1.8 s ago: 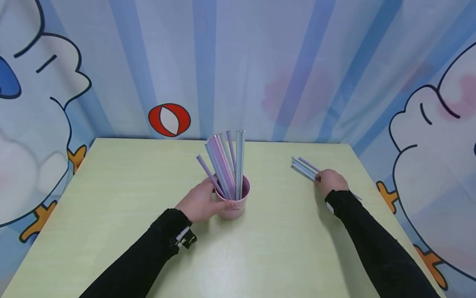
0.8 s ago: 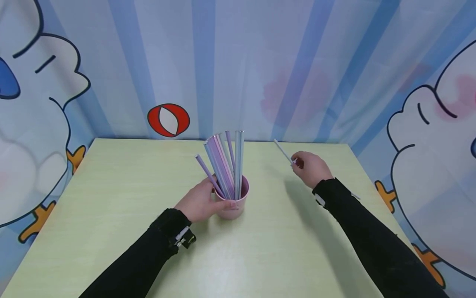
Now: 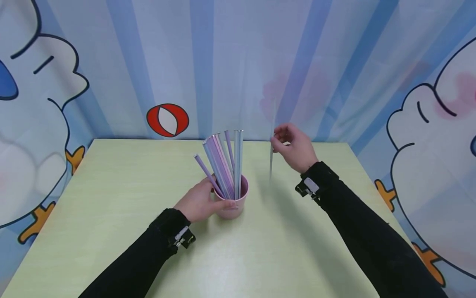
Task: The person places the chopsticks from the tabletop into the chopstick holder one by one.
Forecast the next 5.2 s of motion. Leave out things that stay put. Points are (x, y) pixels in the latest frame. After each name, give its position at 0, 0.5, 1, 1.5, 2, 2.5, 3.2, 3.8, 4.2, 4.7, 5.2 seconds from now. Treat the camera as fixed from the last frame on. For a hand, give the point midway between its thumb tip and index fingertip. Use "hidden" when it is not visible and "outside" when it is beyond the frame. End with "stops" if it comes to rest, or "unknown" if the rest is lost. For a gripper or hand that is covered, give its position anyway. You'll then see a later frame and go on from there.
pale green straw: (272, 141) (263, 133) (253, 139) (248, 148) (245, 156) (244, 160) stops
right hand: (269, 138) (263, 128) (253, 134) (248, 142) (245, 150) (244, 157) (283, 172) (303, 180) stops

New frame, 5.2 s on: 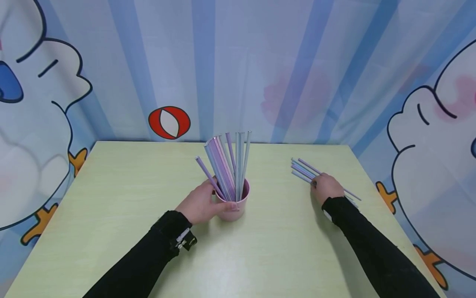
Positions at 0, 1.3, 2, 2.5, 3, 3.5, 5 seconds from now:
blue straw: (324, 190) (306, 172) (280, 149) (267, 133) (256, 142) (253, 149) (248, 164)
right hand: (306, 183) (291, 166) (277, 140) (268, 125) (257, 132) (252, 141) (262, 165)

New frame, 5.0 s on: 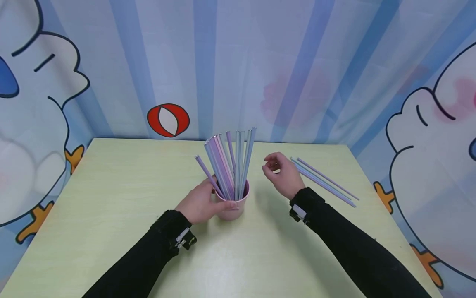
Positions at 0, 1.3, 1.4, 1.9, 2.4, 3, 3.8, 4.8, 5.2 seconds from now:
purple straw: (323, 186) (323, 186) (322, 186) (321, 188) (319, 193) (313, 178) (289, 152) (264, 139) (257, 147)
right hand: (262, 164) (307, 182) (307, 182) (306, 185) (302, 184) (300, 175) (285, 145) (263, 133) (257, 140)

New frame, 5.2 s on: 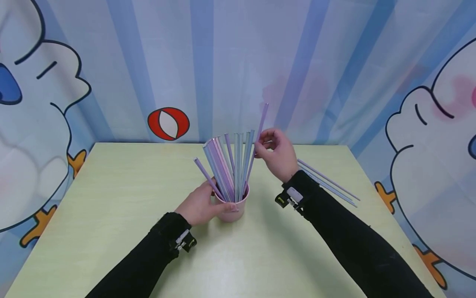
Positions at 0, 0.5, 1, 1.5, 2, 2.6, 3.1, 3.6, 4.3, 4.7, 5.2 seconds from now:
purple straw: (255, 149) (252, 158) (251, 162) (252, 169) stops
blue straw: (324, 185) (324, 185) (324, 185) (324, 185) (324, 185) (324, 185) (323, 185) (322, 186) (320, 191) (317, 177) (301, 163)
right hand: (256, 142) (252, 152) (250, 159) (255, 163) (280, 174) (308, 180) (307, 181) (307, 180) (304, 182) (303, 171) (294, 150)

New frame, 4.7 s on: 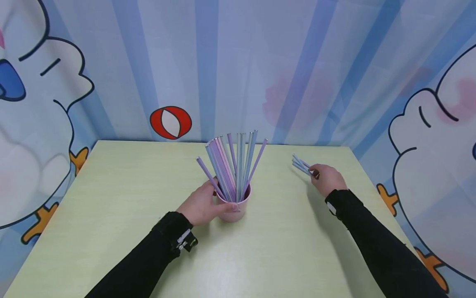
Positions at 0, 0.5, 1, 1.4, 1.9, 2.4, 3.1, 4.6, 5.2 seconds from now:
blue straw: (319, 178) (304, 164) (288, 151) (277, 146) (268, 150) (262, 160) (258, 168) stops
right hand: (305, 172) (296, 151) (286, 140) (278, 136) (270, 140) (264, 152) (256, 165) (309, 178) (308, 180)

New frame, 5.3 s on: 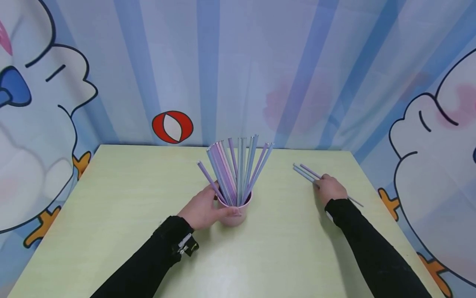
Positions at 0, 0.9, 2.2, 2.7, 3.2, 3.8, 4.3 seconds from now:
blue straw: (324, 189) (315, 193) (294, 160) (287, 148) (278, 154) (267, 161) (260, 171)
right hand: (308, 184) (298, 185) (292, 152) (286, 143) unknown

